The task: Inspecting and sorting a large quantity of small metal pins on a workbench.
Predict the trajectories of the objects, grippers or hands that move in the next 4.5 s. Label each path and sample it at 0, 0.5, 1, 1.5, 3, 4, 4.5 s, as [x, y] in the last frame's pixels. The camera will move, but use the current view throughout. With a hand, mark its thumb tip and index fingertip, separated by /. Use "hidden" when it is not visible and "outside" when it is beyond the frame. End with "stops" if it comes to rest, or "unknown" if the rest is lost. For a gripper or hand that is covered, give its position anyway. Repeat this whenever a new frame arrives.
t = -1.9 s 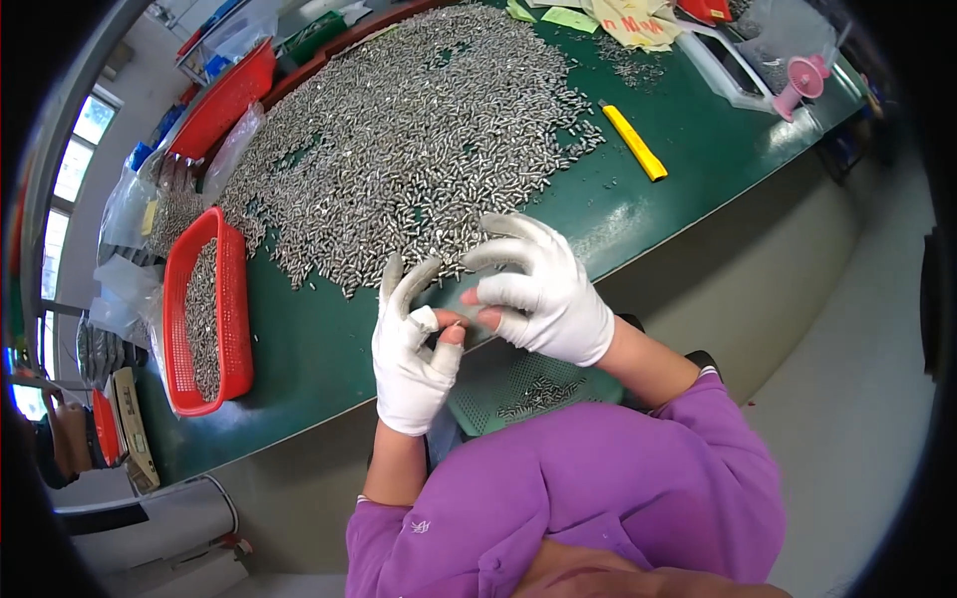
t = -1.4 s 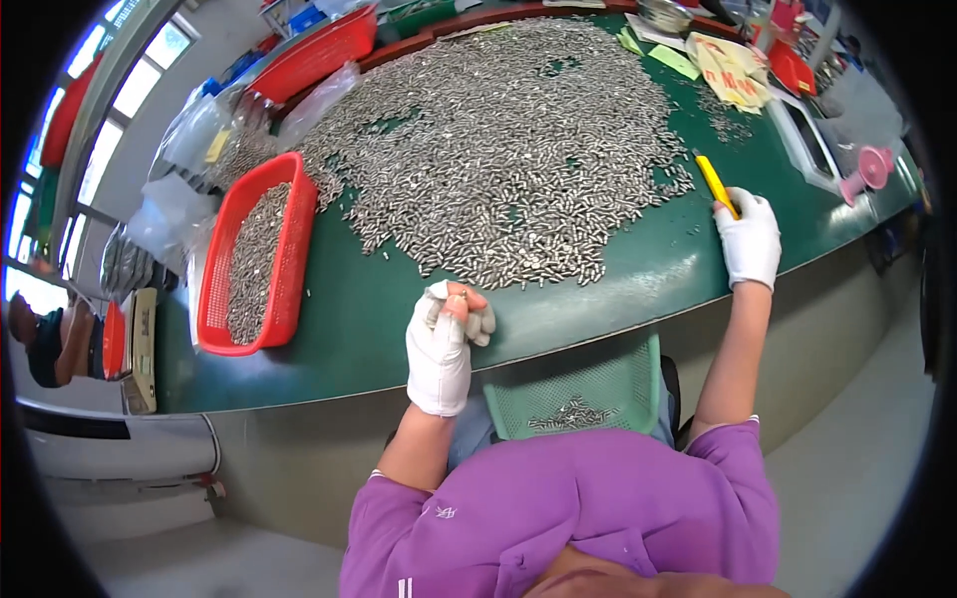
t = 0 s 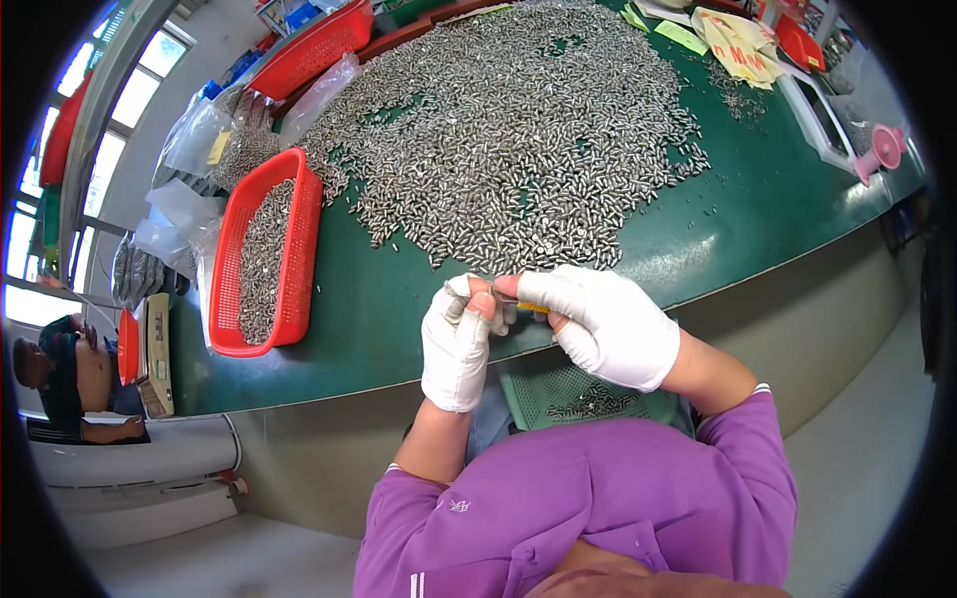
yellow utility knife: [535, 306] [536, 306] [535, 309] [534, 311] hidden [534, 299] [770, 162]
right hand: [558, 320]/[506, 280] [558, 319]/[499, 279] [548, 325]/[504, 280] [555, 326]/[499, 283] [553, 325]/[500, 286] [555, 317]/[505, 274] [754, 158]/[762, 145]

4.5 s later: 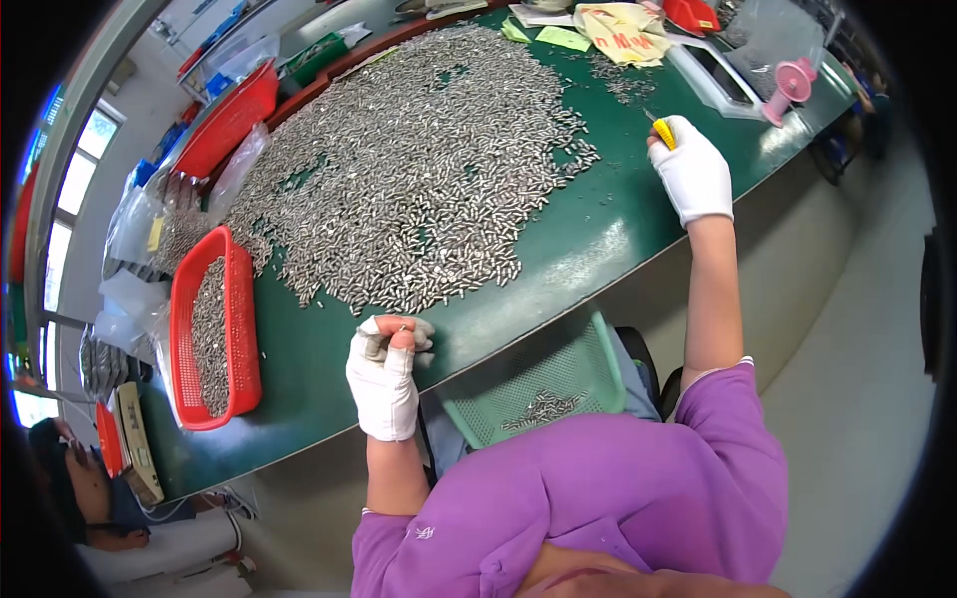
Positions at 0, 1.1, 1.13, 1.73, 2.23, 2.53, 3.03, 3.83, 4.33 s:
yellow utility knife: [667, 136] [697, 148] stops
green plastic mesh basket: [534, 381] [534, 381] [534, 381] [529, 379] [528, 377] [527, 375] [529, 374] [532, 360] [521, 375]
left hand: [406, 328]/[405, 322] [413, 387]/[403, 382] [435, 394]/[422, 391] [432, 407]/[431, 396] [431, 370]/[392, 332] [435, 365]/[394, 335] [438, 367]/[398, 339] [478, 416]/[470, 410] [485, 433]/[488, 426]
right hand: [649, 137]/[656, 121] [641, 229]/[651, 227] [629, 253]/[642, 247] [585, 337]/[590, 301] [583, 326]/[584, 299] [582, 324]/[583, 297] [582, 325]/[581, 297] [576, 312]/[577, 291] [612, 315]/[614, 297]

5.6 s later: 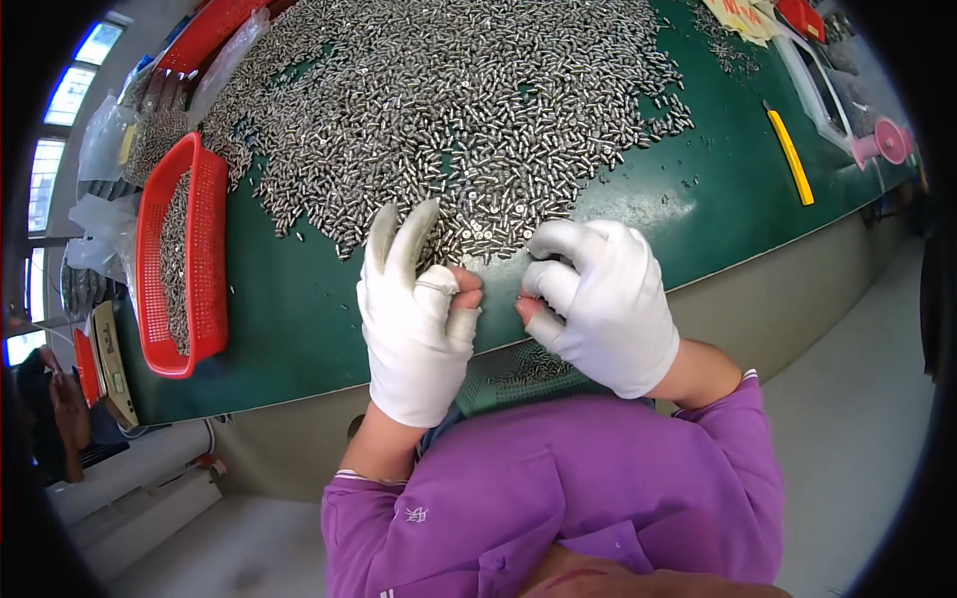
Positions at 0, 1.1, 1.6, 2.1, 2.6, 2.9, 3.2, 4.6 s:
left hand: [464, 285]/[453, 276] [462, 306]/[441, 299] [463, 316]/[445, 307] [462, 320]/[451, 309] [457, 324]/[450, 316] [463, 320]/[454, 312] [458, 321]/[449, 311] [472, 292]/[472, 280]
right hand: [530, 299]/[540, 284] [505, 309]/[505, 296] [493, 319]/[499, 309] [500, 321]/[501, 315] [506, 322]/[508, 314] [505, 322]/[504, 310] [505, 325]/[500, 312] [525, 287]/[505, 277]

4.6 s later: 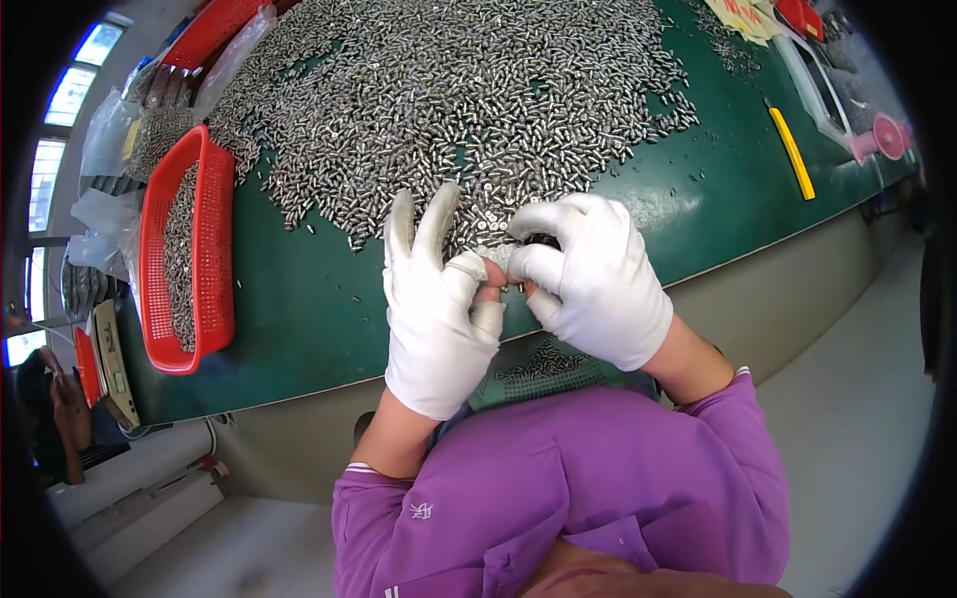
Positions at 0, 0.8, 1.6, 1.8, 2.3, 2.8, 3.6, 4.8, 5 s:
left hand: [483, 285]/[484, 272] [484, 293]/[472, 281] [472, 304]/[467, 293] [473, 302]/[467, 294] [473, 305]/[470, 296] [478, 279]/[473, 260] [486, 276]/[484, 270] [476, 282]/[470, 267] [480, 292]/[469, 280]
right hand: [537, 278]/[518, 268] [510, 294]/[519, 279] [515, 308]/[519, 293] [516, 308]/[516, 288] [511, 311]/[519, 289] [532, 263]/[540, 244] [537, 284]/[543, 268] [510, 291]/[520, 273] [509, 288]/[515, 277]

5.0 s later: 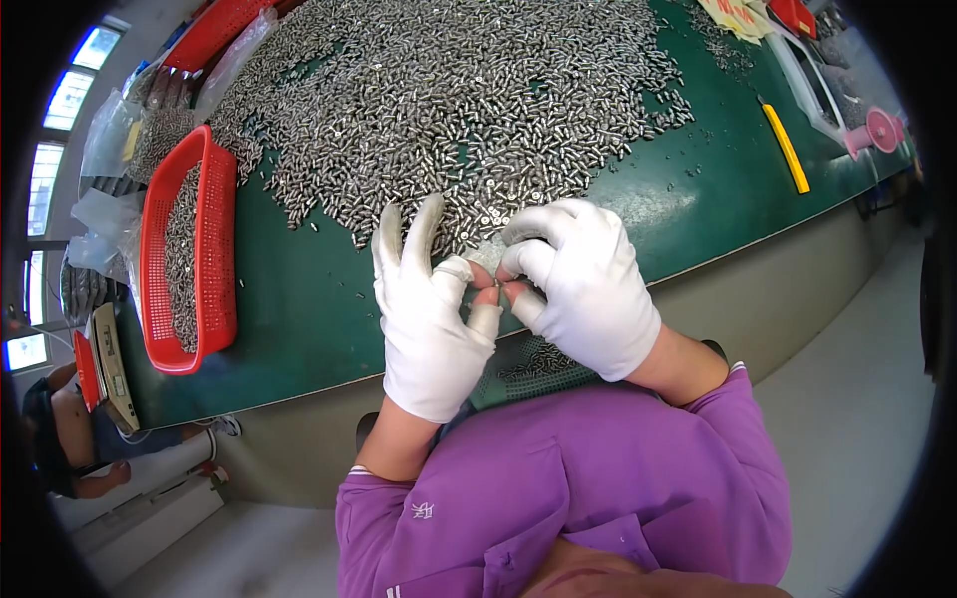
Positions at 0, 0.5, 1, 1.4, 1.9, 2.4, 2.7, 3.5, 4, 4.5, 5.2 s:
left hand: [484, 287]/[474, 276] [483, 290]/[477, 275] [471, 296]/[465, 284] [483, 301]/[471, 293] [480, 295]/[473, 284] [484, 294]/[465, 291] [491, 302]/[479, 295] [505, 330]/[497, 323] outside outside/[495, 591] [371, 588]/[384, 578]
right hand: [513, 282]/[519, 271] [521, 286]/[529, 277] [525, 291]/[526, 278] [507, 304]/[510, 289] [526, 288]/[526, 271] [512, 302]/[515, 286] [514, 306]/[521, 293] [552, 306]/[548, 304] [603, 235]/[585, 232] [596, 234]/[580, 231] [595, 234]/[578, 230]

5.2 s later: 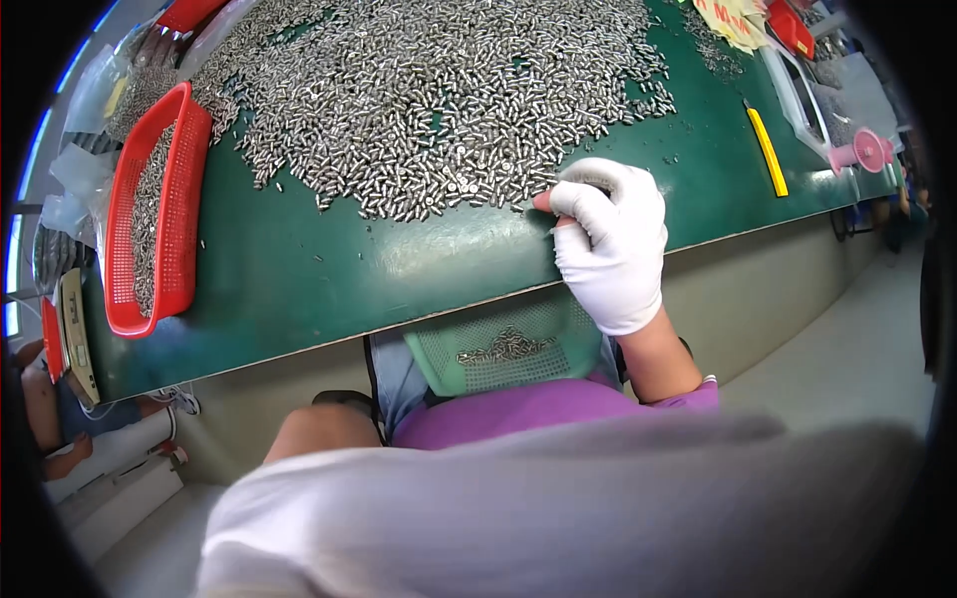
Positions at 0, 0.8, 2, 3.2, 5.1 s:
left hand: [313, 571]/[325, 558] [415, 223]/[411, 209] [440, 273]/[437, 259] [429, 272]/[421, 255] [448, 278]/[437, 267]
right hand: [567, 213]/[550, 206] [494, 209]/[495, 197] [500, 269]/[484, 261] [468, 233]/[456, 223] [465, 282]/[486, 258]

